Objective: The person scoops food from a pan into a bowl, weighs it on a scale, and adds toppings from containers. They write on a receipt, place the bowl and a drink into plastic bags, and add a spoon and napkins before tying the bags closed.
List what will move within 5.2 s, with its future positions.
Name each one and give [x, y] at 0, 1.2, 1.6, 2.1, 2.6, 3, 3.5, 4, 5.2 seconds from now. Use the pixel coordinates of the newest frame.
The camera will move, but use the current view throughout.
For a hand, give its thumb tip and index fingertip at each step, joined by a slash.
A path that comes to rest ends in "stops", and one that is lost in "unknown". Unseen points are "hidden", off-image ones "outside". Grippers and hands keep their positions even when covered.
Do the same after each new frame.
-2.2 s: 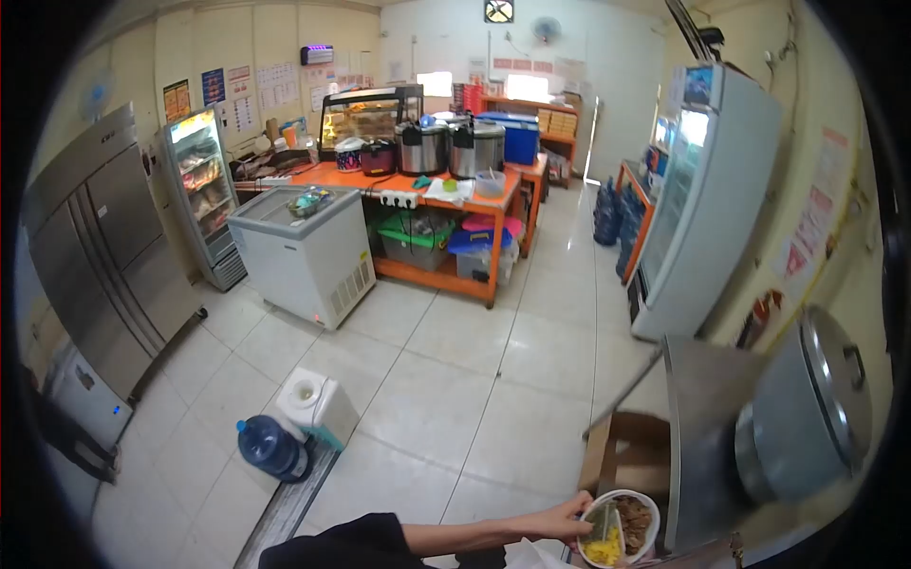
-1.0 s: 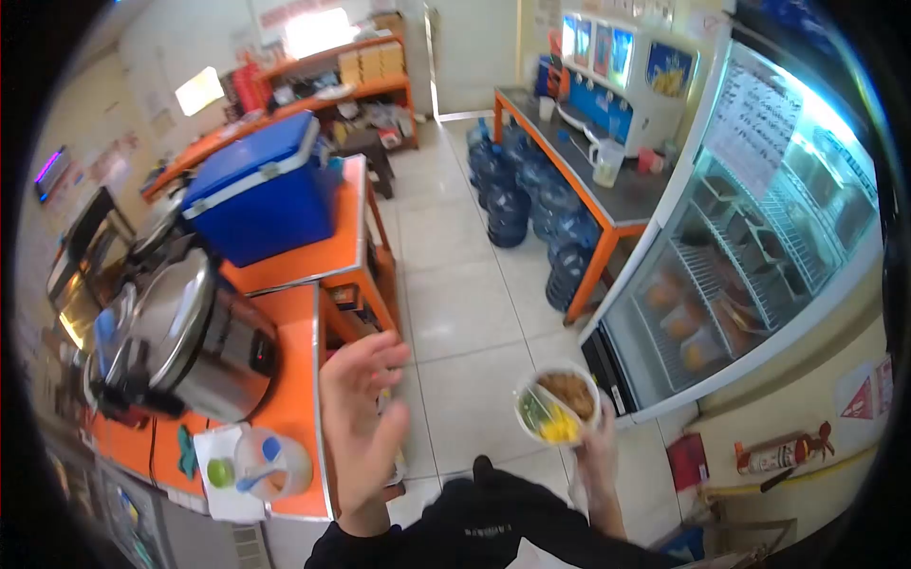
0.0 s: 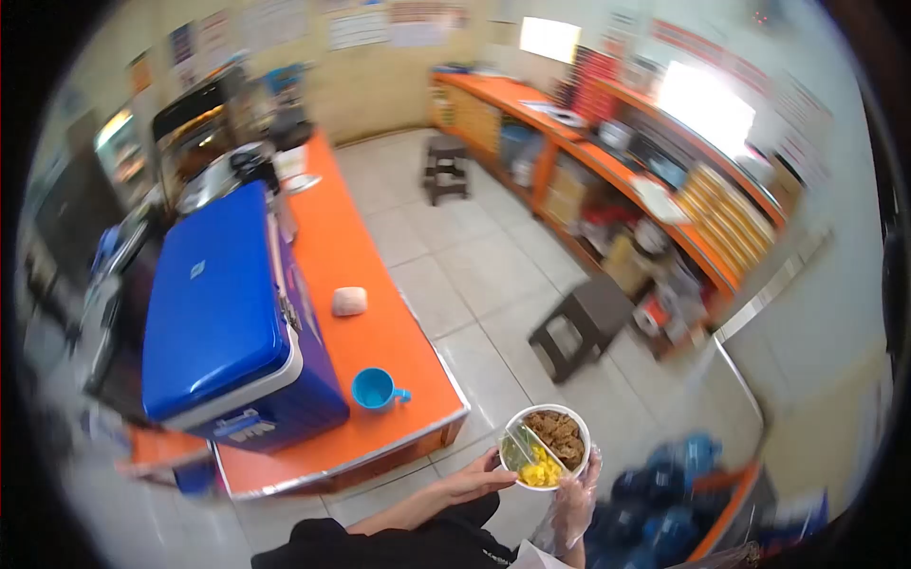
paper bowl of food: [545, 447] [412, 131] [351, 104] [301, 105] [290, 109] stops
long green measuring spoon: hidden hidden hidden [233, 119] [233, 119] [225, 120] [231, 114] [230, 139] [230, 139]
square container of pale green powder: hidden hidden hidden [235, 122] [235, 122] [236, 122] [243, 118] [254, 128] [253, 127]
left hand: [513, 477]/[516, 451] [415, 135]/[413, 138] [355, 105]/[352, 109] [306, 104]/[304, 108] [291, 106]/[285, 117] [244, 121]/[239, 121] [249, 115]/[246, 118] [260, 126]/[258, 128] [258, 129]/[255, 131]
right hand: [565, 481]/[588, 447] [441, 119]/[437, 123] [423, 102]/[421, 105] [351, 82]/[349, 85] [267, 89]/[264, 91] [227, 118]/[225, 118] [235, 108]/[237, 113] [237, 135]/[234, 142] [238, 132]/[236, 137]

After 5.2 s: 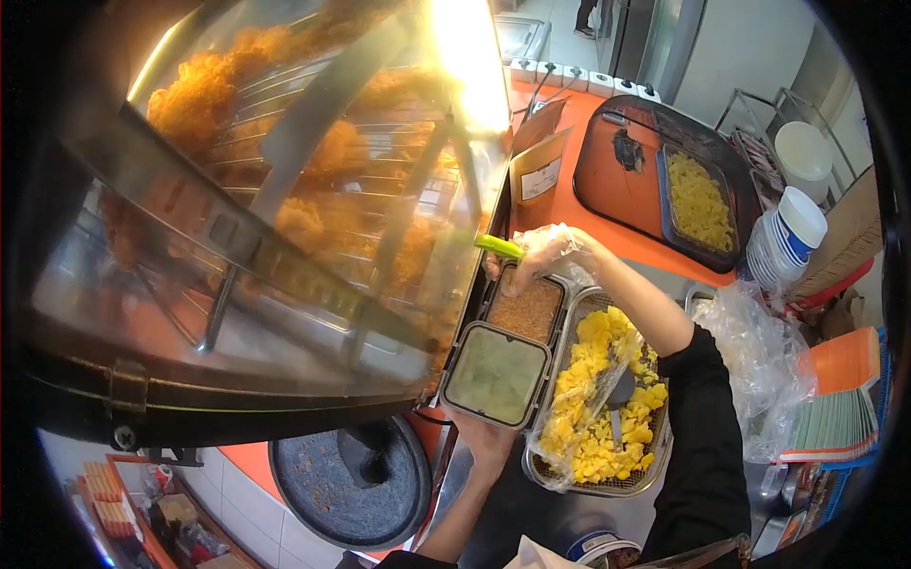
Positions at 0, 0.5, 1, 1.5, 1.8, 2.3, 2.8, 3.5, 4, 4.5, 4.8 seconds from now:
long green measuring spoon: [505, 249] [690, 403] [496, 562] outside outside outside outside outside outside hidden outside
square container of orange crumbs: [525, 307] [617, 458] outside [476, 554] [470, 559] [455, 555] outside outside outside outside outside
clear square lid with black rim: [525, 304] [617, 438] [441, 559] [481, 538] [479, 540] [480, 539] [520, 507] stops
left hand: [522, 401]/[468, 381] [543, 565]/[484, 490] outside/[402, 553] [444, 565]/[440, 546] outside/[403, 556] outside/[435, 548] outside/[402, 563] outside outside outside outside
right hand: [510, 291]/[492, 276] [646, 425]/[642, 380] outside [508, 567]/[518, 561] outside outside outside outside outside unknown

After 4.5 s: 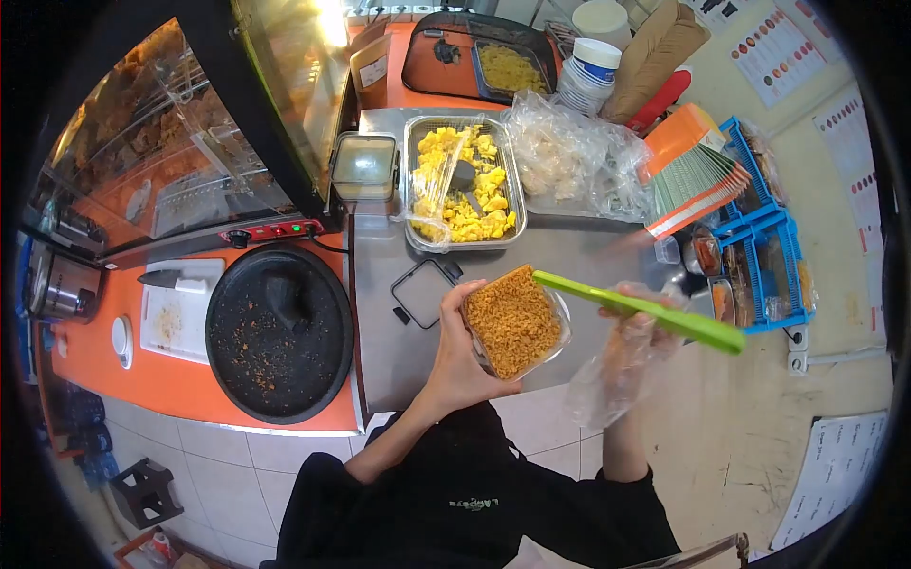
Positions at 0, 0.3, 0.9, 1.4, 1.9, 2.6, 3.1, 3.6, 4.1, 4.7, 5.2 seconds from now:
long green measuring spoon: [648, 310] [602, 352] [603, 335] [600, 347] [567, 380] [380, 111] [369, 119] [373, 80] [429, 154] [431, 250] [446, 335]
square container of pale green powder: [366, 164] [366, 164] [366, 164] [366, 164] [366, 164] [366, 164] [365, 162] [381, 110] stops
square container of orange crumbs: [512, 321] [516, 326] [525, 325] [416, 306] [409, 344] [417, 364] stops
clear square lid with black rim: [424, 292] [424, 292] [424, 292] [424, 292] [424, 292] [424, 292] [424, 292] [424, 292] [424, 292] [413, 295] [419, 364]
left hand: [520, 373]/[476, 283] [528, 375]/[484, 292] [538, 367]/[499, 291] [444, 342]/[382, 282] [434, 380]/[378, 327] [382, 219]/[349, 213] [372, 185]/[359, 190] [371, 185]/[348, 200] [394, 265]/[373, 260] [376, 294]/[369, 288] [390, 359]/[377, 343]
right hand: [641, 322]/[658, 294] [607, 347]/[622, 334] [622, 332]/[623, 324] [604, 346]/[619, 347] [550, 394]/[562, 380] [382, 133]/[392, 126] [375, 132]/[372, 135] [383, 92]/[381, 90] [445, 167]/[441, 160] [431, 293]/[447, 271] [436, 352]/[457, 331]

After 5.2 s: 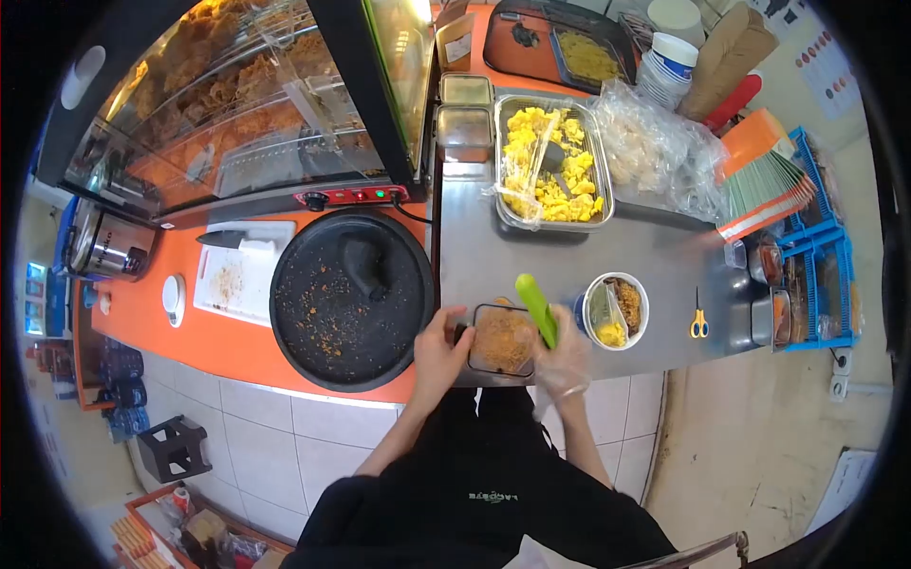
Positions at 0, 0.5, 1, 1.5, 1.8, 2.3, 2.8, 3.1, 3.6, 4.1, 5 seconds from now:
long green measuring spoon: [539, 312] [500, 295] [511, 298] [526, 297] [496, 225] [455, 117] [461, 142] [461, 142] [461, 142] [461, 142] hidden
square container of orange crumbs: [503, 344] [500, 345] [486, 344] [490, 328] [464, 238] [444, 185] [452, 175] [452, 175] [452, 175] [452, 175] hidden
clear square lid with black rim: [503, 340] [498, 342] [484, 341] [489, 325] [464, 235] [444, 182] [452, 172] [452, 172] [452, 172] [452, 172] hidden
white paper receipt: hidden hidden hidden hidden hidden hidden hidden [513, 256] [648, 278] [657, 193] hidden
left hand: [475, 332]/[463, 315] [478, 363]/[458, 351] [458, 356]/[436, 334] [458, 313]/[436, 287] [451, 256]/[431, 245] [448, 214]/[406, 201] unknown
right hand: [528, 328]/[549, 308] [506, 315]/[516, 299] [498, 317]/[512, 303] [508, 313]/[518, 306] [493, 247]/[515, 218] [447, 153]/[457, 134] [560, 332]/[551, 306] [683, 335]/[686, 324] [696, 250]/[727, 232] [700, 323]/[718, 274] [692, 408]/[690, 400]

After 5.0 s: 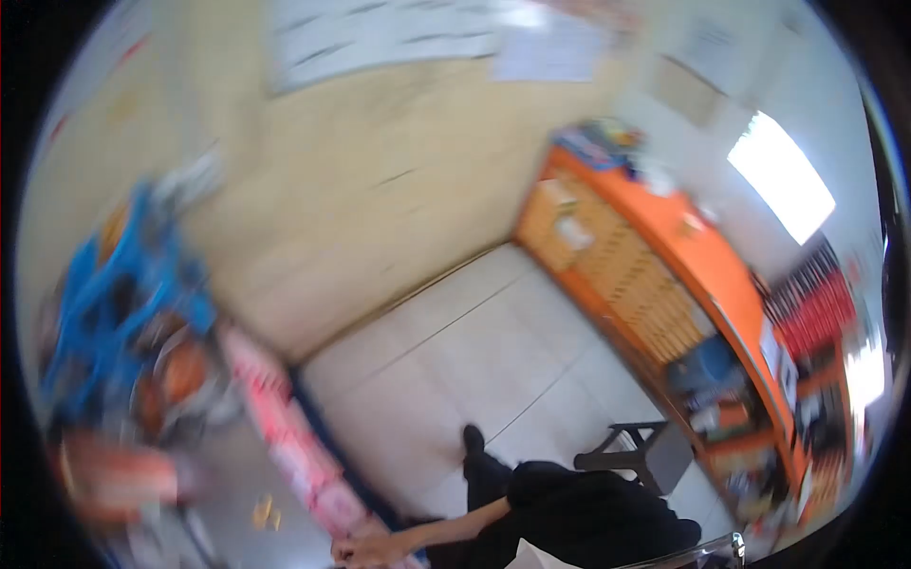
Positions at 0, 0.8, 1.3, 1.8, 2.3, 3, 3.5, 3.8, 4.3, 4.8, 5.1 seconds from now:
white paper receipt: hidden [638, 216] [658, 206] [646, 203] stops
black pencil: hidden [704, 212] [693, 217] [679, 181] [657, 181] [660, 188] [660, 192] [661, 195] [660, 199] [660, 202] [652, 200]
left hand: [351, 561]/[335, 560] [645, 201]/[643, 196] [663, 196]/[658, 193] [644, 203]/[646, 195] stops
right hand: [353, 565]/[346, 560] [701, 253]/[699, 249] [695, 236]/[695, 235] [669, 204]/[676, 205] [644, 200]/[651, 200] [647, 205]/[653, 204] [648, 206]/[654, 206] [647, 206]/[653, 207] [646, 209]/[651, 208] [647, 208]/[653, 209] [657, 205]/[657, 204]

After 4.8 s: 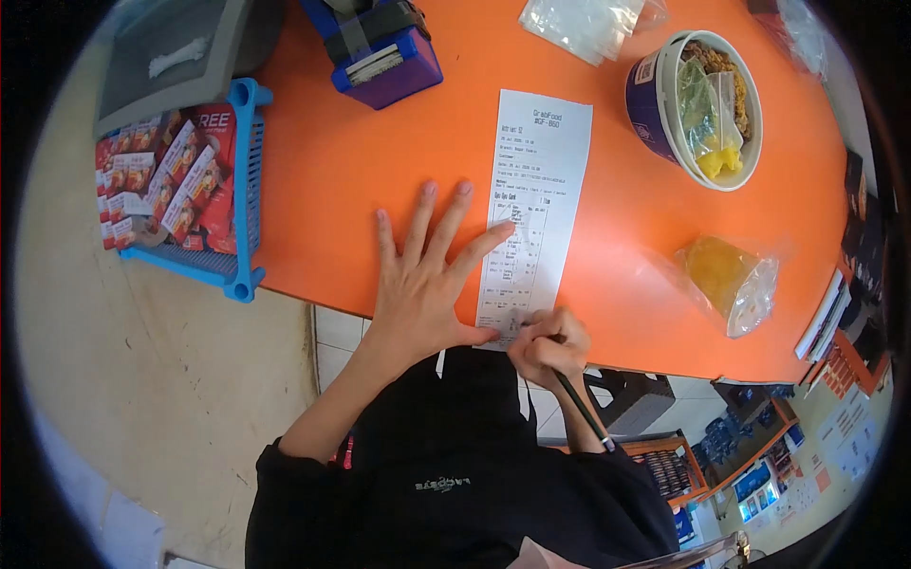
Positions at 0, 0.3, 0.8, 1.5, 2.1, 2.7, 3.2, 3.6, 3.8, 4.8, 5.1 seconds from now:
paper bowl of food: [700, 110] [700, 110] [700, 110] [700, 110] [698, 111] [682, 119] [703, 122] [716, 116] [721, 118] [711, 114] [711, 114]
black pencil: [572, 393] [549, 290] [510, 217] stops
clear round bowl lid: hidden hidden hidden hidden [690, 106] [676, 114] [695, 118] [708, 114] [714, 116] [708, 109] [708, 109]
crumpled clear plastic: hidden hidden hidden hidden hidden hidden hidden hidden hidden [801, 531] [592, 501]
left hand: [486, 330]/[505, 230] [498, 337]/[506, 223] [344, 379]/[263, 306] unknown
right hand: [524, 332]/[548, 357] [571, 338]/[580, 296] unknown

